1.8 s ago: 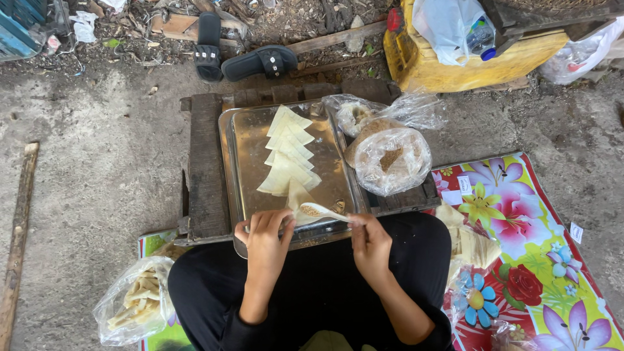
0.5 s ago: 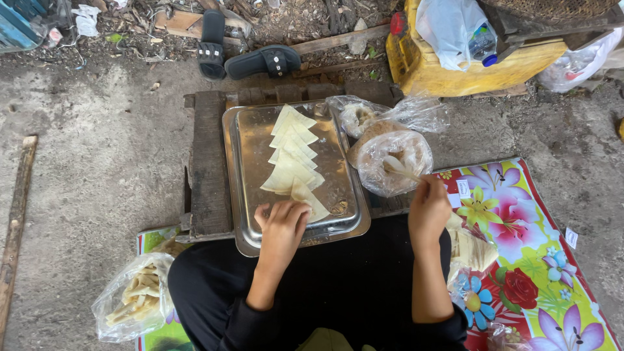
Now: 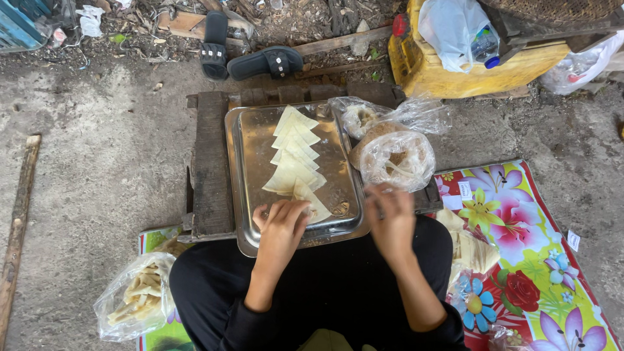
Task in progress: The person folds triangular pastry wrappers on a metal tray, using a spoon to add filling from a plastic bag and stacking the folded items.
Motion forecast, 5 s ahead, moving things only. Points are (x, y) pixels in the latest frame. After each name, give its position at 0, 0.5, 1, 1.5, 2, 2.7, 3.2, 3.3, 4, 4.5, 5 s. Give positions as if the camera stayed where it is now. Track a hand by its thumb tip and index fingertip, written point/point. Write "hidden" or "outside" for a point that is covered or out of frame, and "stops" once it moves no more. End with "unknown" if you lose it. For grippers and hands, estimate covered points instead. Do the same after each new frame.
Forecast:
left hand: (309, 215)/(308, 206) (307, 219)/(308, 213) (303, 211)/(303, 208) (303, 210)/(303, 208) (302, 210)/(302, 208) (302, 209)/(302, 207) (301, 209)/(300, 205) (300, 209)/(299, 204) (309, 207)/(306, 204) (303, 205)/(299, 196) (301, 214)/(305, 205)
right hand: (370, 201)/(370, 187) (317, 228)/(323, 217) (315, 225)/(319, 209) (323, 212)/(323, 204) (327, 204)/(326, 199) (323, 194)/(322, 192) (320, 187)/(315, 183) (319, 188)/(314, 184) (322, 207)/(321, 192) (326, 213)/(334, 201) (329, 217)/(328, 209)

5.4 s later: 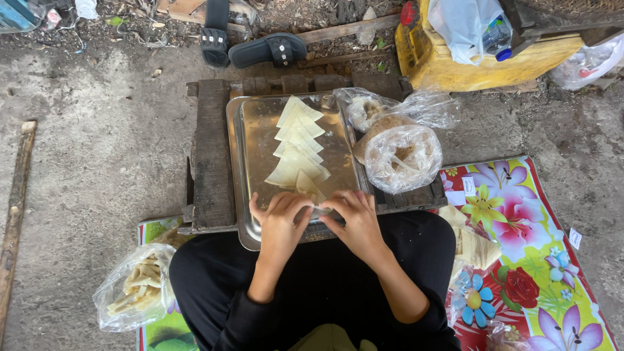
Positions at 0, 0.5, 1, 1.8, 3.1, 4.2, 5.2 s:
triangular pastry wrapper: (310, 192) (311, 191) (307, 190) (306, 190) (302, 188) (302, 186) (300, 182)
left hand: (311, 208)/(309, 202) (308, 205)/(304, 200) (307, 205)/(304, 201) (306, 203)/(303, 195) (301, 191)/(299, 191) (298, 190)/(299, 189) (299, 189)/(297, 181)
right hand: (321, 221)/(323, 207) (325, 206)/(329, 194) (313, 210)/(312, 197) (311, 206)/(310, 196) (307, 189)/(311, 186) (306, 197)/(310, 190) (307, 190)/(306, 183)

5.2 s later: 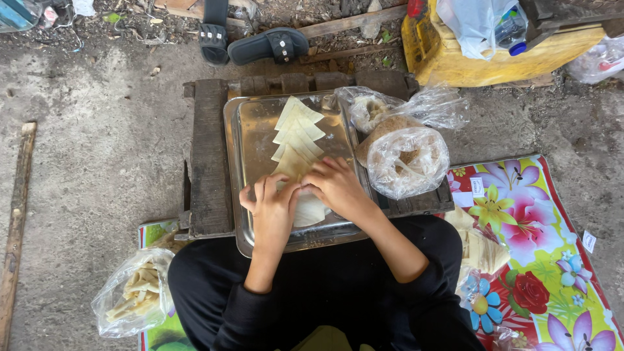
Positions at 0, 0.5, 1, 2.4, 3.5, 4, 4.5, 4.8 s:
triangular pastry wrapper: (300, 184) (302, 179) (304, 171) hidden hidden hidden hidden hidden
left hand: (299, 192)/(297, 184) (300, 191)/(297, 178) (298, 178)/(296, 167) (315, 221)/(314, 208) (312, 225)/(309, 216) (301, 221)/(299, 210) stops
right hand: (308, 193)/(306, 185) (312, 184)/(307, 179) (327, 188)/(328, 168) (419, 169)/(422, 161) (417, 168)/(418, 162) (427, 160)/(423, 149) (429, 142)/(416, 119) (384, 107)/(373, 111)

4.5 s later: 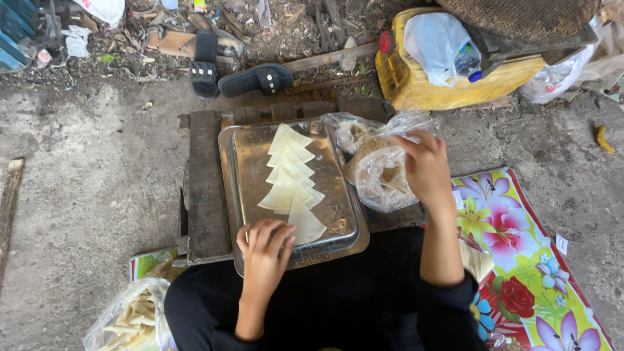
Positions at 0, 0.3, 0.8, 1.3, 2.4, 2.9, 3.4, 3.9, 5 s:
left hand: (293, 238)/(291, 227) (293, 237)/(292, 227) (294, 236)/(292, 224) (293, 236)/(291, 226) (293, 238)/(292, 227) (291, 238)/(288, 222) (293, 239)/(288, 222) (311, 248)/(310, 234) (292, 238)/(287, 231)
right hand: (408, 159)/(394, 139) (365, 130)/(356, 134) (369, 153)/(352, 152) (380, 127)/(372, 125) (339, 206)/(321, 197) (346, 213)/(316, 202) (321, 209)/(305, 190) (386, 189)/(396, 183) (419, 199)/(409, 193)

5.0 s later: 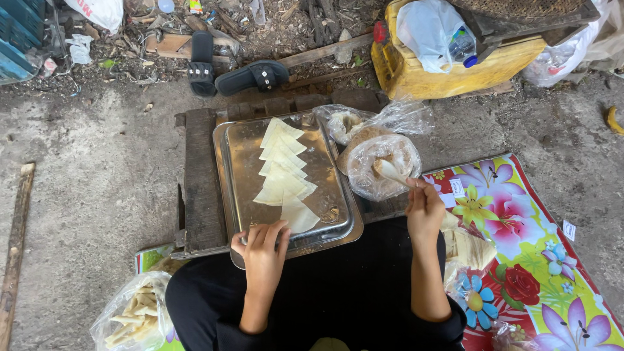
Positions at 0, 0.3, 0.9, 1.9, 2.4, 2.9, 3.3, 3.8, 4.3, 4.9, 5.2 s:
white plastic spoon: (392, 174) (324, 212) (305, 216) (380, 176) stops
left hand: (288, 230)/(283, 224) (286, 229)/(281, 222) (288, 231)/(281, 218) (294, 238)/(296, 228) (295, 240)/(296, 230) (290, 223)/(289, 217) (286, 209)/(284, 200) (289, 216)/(285, 210) (291, 218)/(286, 210) (297, 228)/(292, 221) (296, 223)/(292, 216)
right hand: (416, 189)/(406, 183) (351, 220)/(343, 214) (340, 235)/(331, 225) (361, 198)/(380, 180) (307, 234)/(308, 222) (301, 228)/(297, 220) (297, 212)/(297, 200) (294, 212)/(301, 208) (294, 215)/(297, 210) (301, 222)/(302, 219) (301, 225)/(306, 220)

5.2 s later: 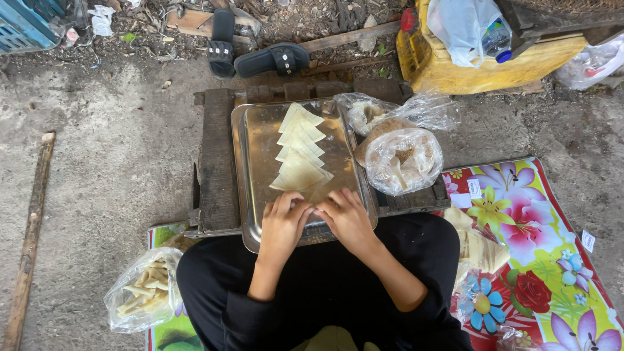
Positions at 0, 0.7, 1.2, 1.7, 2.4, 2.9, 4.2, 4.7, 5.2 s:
white plastic spoon: (399, 169) (399, 169) (399, 169) (399, 169) (394, 171) (400, 167) (410, 178) (311, 216) (386, 183)
triangular pastry wrapper: (313, 200) (313, 197) (314, 194) (309, 195) (139, 285) hidden hidden hidden hidden
triangular pastry wrapper: hidden hidden hidden hidden (299, 181) (299, 181) (300, 206) stops
left hand: (312, 210)/(309, 203) (312, 210)/(312, 200) (312, 205)/(311, 197) (319, 207)/(315, 186) (144, 285)/(126, 284) (277, 217)/(272, 202) (285, 230)/(281, 214) (285, 227)/(282, 212) (296, 224)/(299, 214)
right hand: (316, 213)/(321, 208) (318, 207)/(321, 199) (317, 207)/(321, 201) (380, 183)/(383, 165) (386, 196)/(390, 180) (397, 186)/(399, 175) (443, 194)/(436, 191) (340, 230)/(334, 225) (419, 202)/(412, 198)

